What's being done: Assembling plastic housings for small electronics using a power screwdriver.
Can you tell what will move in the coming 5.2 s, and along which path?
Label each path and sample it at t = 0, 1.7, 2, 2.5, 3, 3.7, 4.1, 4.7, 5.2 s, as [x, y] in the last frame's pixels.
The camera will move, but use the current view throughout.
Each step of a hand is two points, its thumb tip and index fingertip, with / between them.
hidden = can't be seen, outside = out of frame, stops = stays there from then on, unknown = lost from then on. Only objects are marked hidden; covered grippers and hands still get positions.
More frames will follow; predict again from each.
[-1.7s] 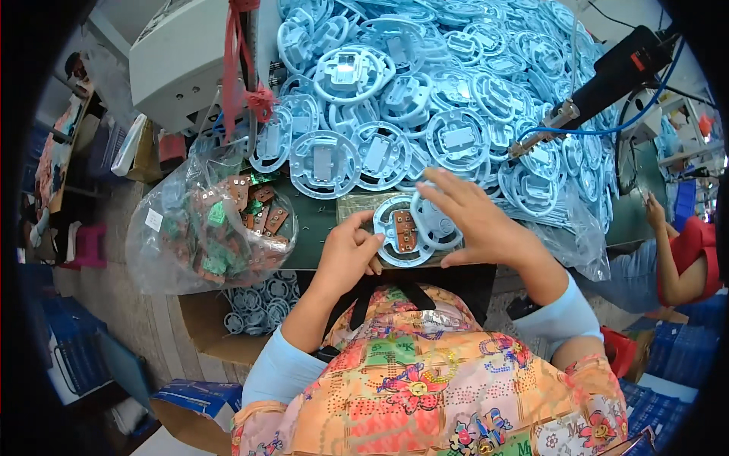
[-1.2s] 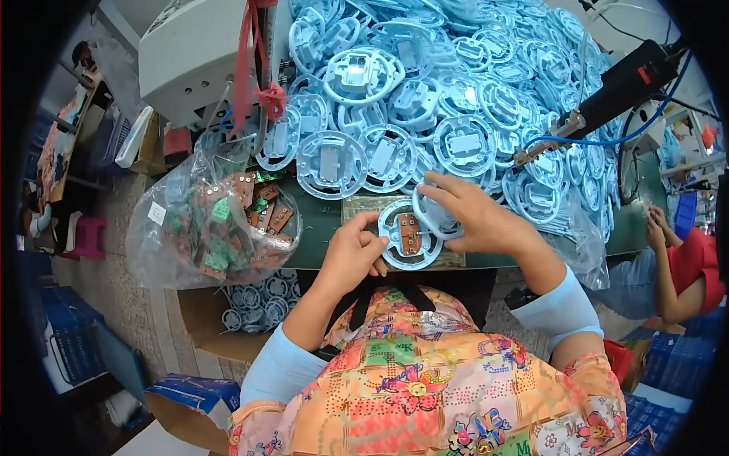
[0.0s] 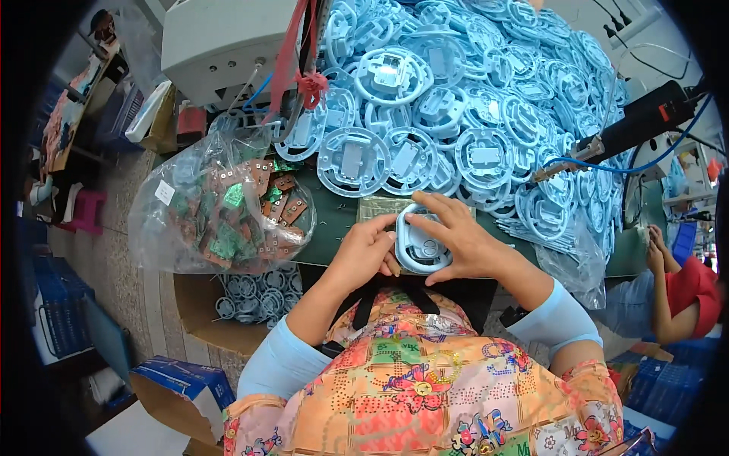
black power screwdriver: [629, 128] [629, 128] [629, 128] [648, 123] [649, 130] [562, 92] [588, 109] [491, 88] [632, 144]
left hand: [394, 233]/[403, 220] [406, 236]/[404, 221] [391, 236]/[393, 217] [382, 246]/[391, 234] [402, 255]/[399, 208] [409, 269]/[389, 206] [398, 272]/[378, 199] [402, 274]/[387, 224] [403, 274]/[402, 212]
right hand: [434, 279]/[409, 216] [416, 279]/[409, 221] [610, 198]/[617, 188] [626, 112]/[617, 75] [640, 119]/[630, 69] [502, 88]/[514, 58] [550, 79]/[554, 36] [419, 98]/[440, 69] [601, 121]/[610, 86]

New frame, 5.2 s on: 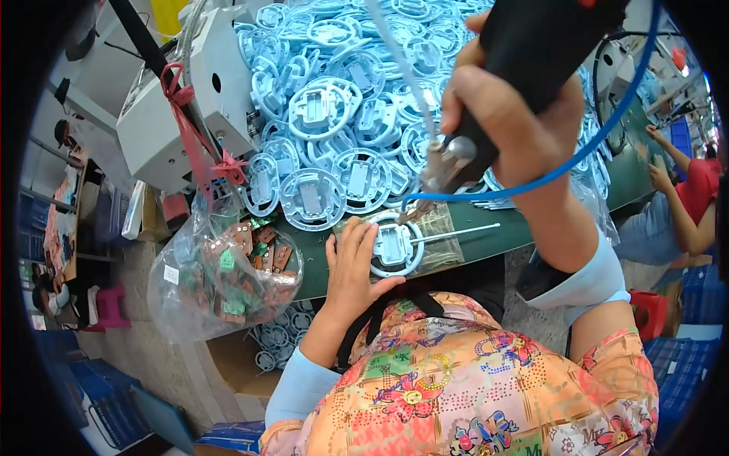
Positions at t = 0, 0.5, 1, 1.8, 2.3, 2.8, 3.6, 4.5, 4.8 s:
black power screwdriver: [518, 74] [492, 86] [523, 105] [542, 118] [468, 135] [558, 107] [503, 104] [540, 46] [534, 31]
blue housing base with circuit board and rod: [392, 245] [395, 245] [392, 233] [391, 233] [389, 237] [387, 241] [384, 234] [378, 238] [381, 229]
blue steering-wheel housing cover: [392, 244] [395, 243] [392, 232] [391, 232] [385, 234] [387, 238] [384, 233] [379, 237] [382, 227]
left hand: [398, 282]/[374, 226] [397, 277]/[377, 228] [397, 263]/[376, 223] [402, 265]/[378, 215] [403, 272]/[378, 219] [398, 272]/[377, 224] [414, 260]/[423, 235] [380, 255]/[374, 213] [379, 256]/[374, 208]
right hand: [470, 72]/[474, 27] [425, 106]/[433, 74] [464, 128]/[467, 66] [464, 133]/[475, 76] [402, 175]/[405, 118] [489, 123]/[482, 61] [444, 134]/[455, 101] [523, 145]/[544, 117] [546, 184]/[549, 176]

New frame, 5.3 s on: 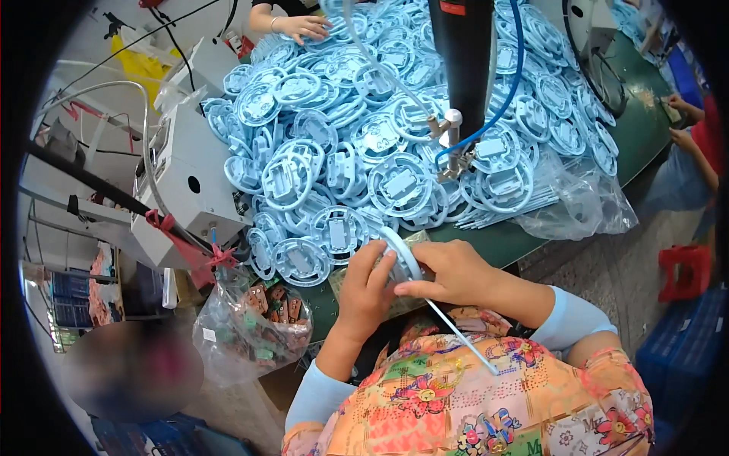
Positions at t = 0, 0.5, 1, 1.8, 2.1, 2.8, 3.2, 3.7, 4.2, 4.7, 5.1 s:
blue housing base with circuit board and rod: [398, 260] [384, 238] [422, 242] [430, 249] [416, 253] [415, 251] [414, 250] [427, 260] [459, 280] [425, 271] [382, 262]
blue steering-wheel housing cover: [402, 255] [386, 234] [425, 238] [431, 248] [416, 253] [415, 251] [415, 249] [429, 257] [460, 274] [425, 267] [392, 261]
left hand: [392, 280]/[390, 252] [384, 268]/[370, 237] [392, 249]/[390, 246] [396, 248]/[399, 241] [397, 251]/[407, 232] [395, 251]/[403, 229] [382, 254]/[392, 233] [402, 257]/[400, 241] [438, 290]/[448, 268] [410, 268]/[414, 256] [373, 249]/[388, 247]
right hand: [402, 289]/[420, 269] [411, 250]/[424, 240] [456, 252]/[462, 248] [466, 275]/[466, 261] [445, 260]/[424, 226] [390, 291]/[342, 245] [482, 238]/[485, 213] [465, 267]/[469, 260] [485, 274]/[481, 262] [474, 268]/[473, 250] [447, 289]/[460, 275]

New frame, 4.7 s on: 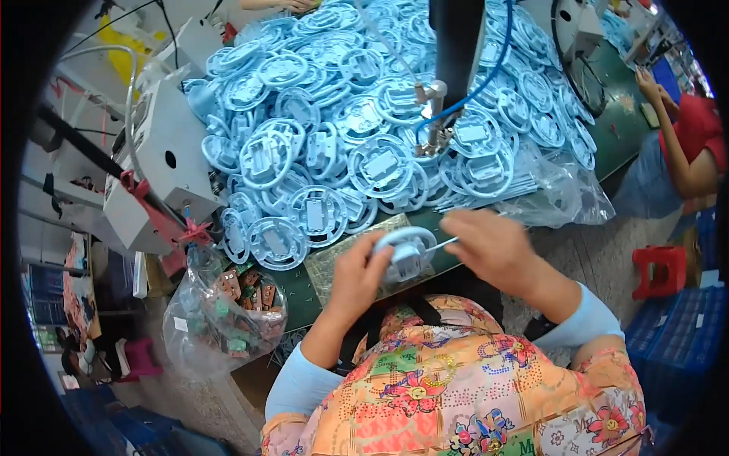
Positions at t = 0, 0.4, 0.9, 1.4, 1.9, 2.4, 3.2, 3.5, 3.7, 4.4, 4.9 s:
blue housing base with circuit board and rod: [404, 255] [359, 249] [371, 255] [364, 279] [348, 351] [285, 370] hidden hidden hidden hidden hidden
blue steering-wheel housing cover: [404, 251] [368, 247] [380, 252] [370, 275] [348, 347] [283, 368] hidden hidden hidden hidden hidden
round blue housing base: [277, 243] [277, 243] [277, 243] [277, 243] [277, 243] [277, 243] [277, 243] [280, 240] [339, 248] [390, 249] [378, 252]
left hand: [388, 253]/[392, 241] [350, 235]/[365, 232] [351, 241]/[364, 233] [335, 252]/[344, 240] [324, 339]/[325, 331] [296, 380]/[281, 379] [261, 273]/[249, 270] [274, 298]/[264, 293] [275, 298]/[268, 296] [344, 299]/[344, 288] [348, 284]/[344, 275]
right hand: [456, 251]/[456, 231] [430, 271]/[443, 257] [379, 296]/[402, 282] [413, 294]/[416, 291] [383, 326]/[394, 313] [392, 273]/[401, 271] [336, 250]/[341, 230] [307, 231]/[322, 227] [364, 234]/[379, 239] [413, 238]/[426, 245] [393, 234]/[409, 241]

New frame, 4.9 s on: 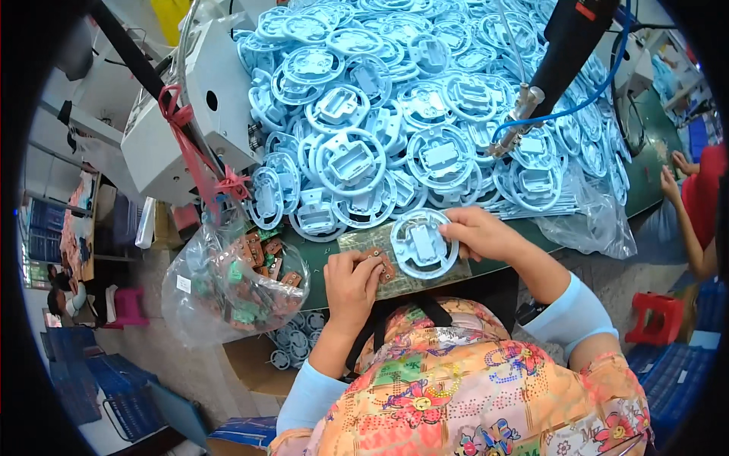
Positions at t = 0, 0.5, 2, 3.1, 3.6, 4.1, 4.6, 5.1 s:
small brown circuit board: [379, 263] [410, 253] stops
thin blue plastic rod: hidden hidden hidden [501, 228] hidden [514, 250] [474, 248] [477, 243]
left hand: [378, 270]/[377, 260] [405, 258]/[408, 247] [411, 273]/[411, 244] [419, 288]/[412, 243] [413, 285]/[404, 247] [430, 281]/[411, 247] [426, 287]/[408, 250] [426, 287]/[408, 251]
right hand: [438, 227]/[451, 238] [440, 239]/[446, 228] [529, 223]/[530, 216] [513, 238]/[514, 230] [718, 205]/[717, 201] [507, 253]/[506, 245] [472, 250]/[470, 245] [470, 249]/[469, 242]

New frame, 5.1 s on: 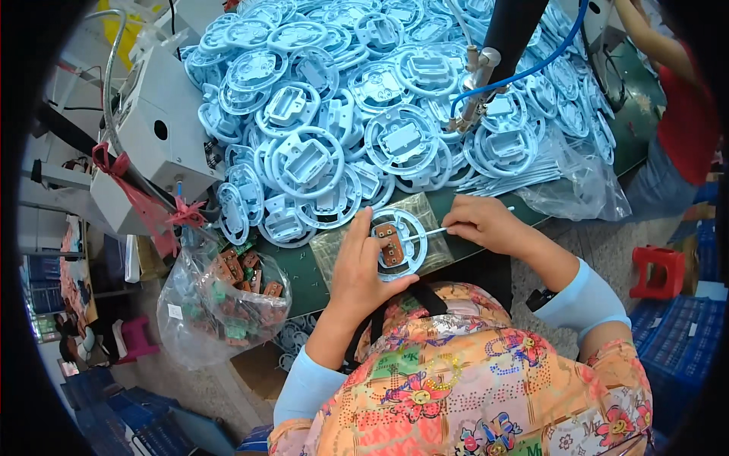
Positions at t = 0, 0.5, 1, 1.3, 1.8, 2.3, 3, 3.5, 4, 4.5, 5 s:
black power screwdriver: [507, 40] [507, 40] [523, 4] [506, 48] [443, 80] [417, 84] [365, 116] [398, 61] [374, 69] [387, 64] [389, 60]
left hand: [410, 277]/[386, 243] [411, 278]/[387, 240] [408, 277]/[387, 243] [398, 258]/[387, 239] [399, 256]/[387, 237] [399, 253]/[389, 240] [401, 254]/[392, 234] [396, 278]/[387, 243] stops
right hand: [452, 232]/[449, 225] [452, 224]/[450, 217] [509, 32]/outside [454, 38]/outside [359, 167]/[341, 72] [336, 162]/[364, 132] [309, 194]/[301, 112] [311, 118]/[333, 63] [304, 114]/[326, 73] [316, 107]/[336, 74] [323, 118]/[323, 50]

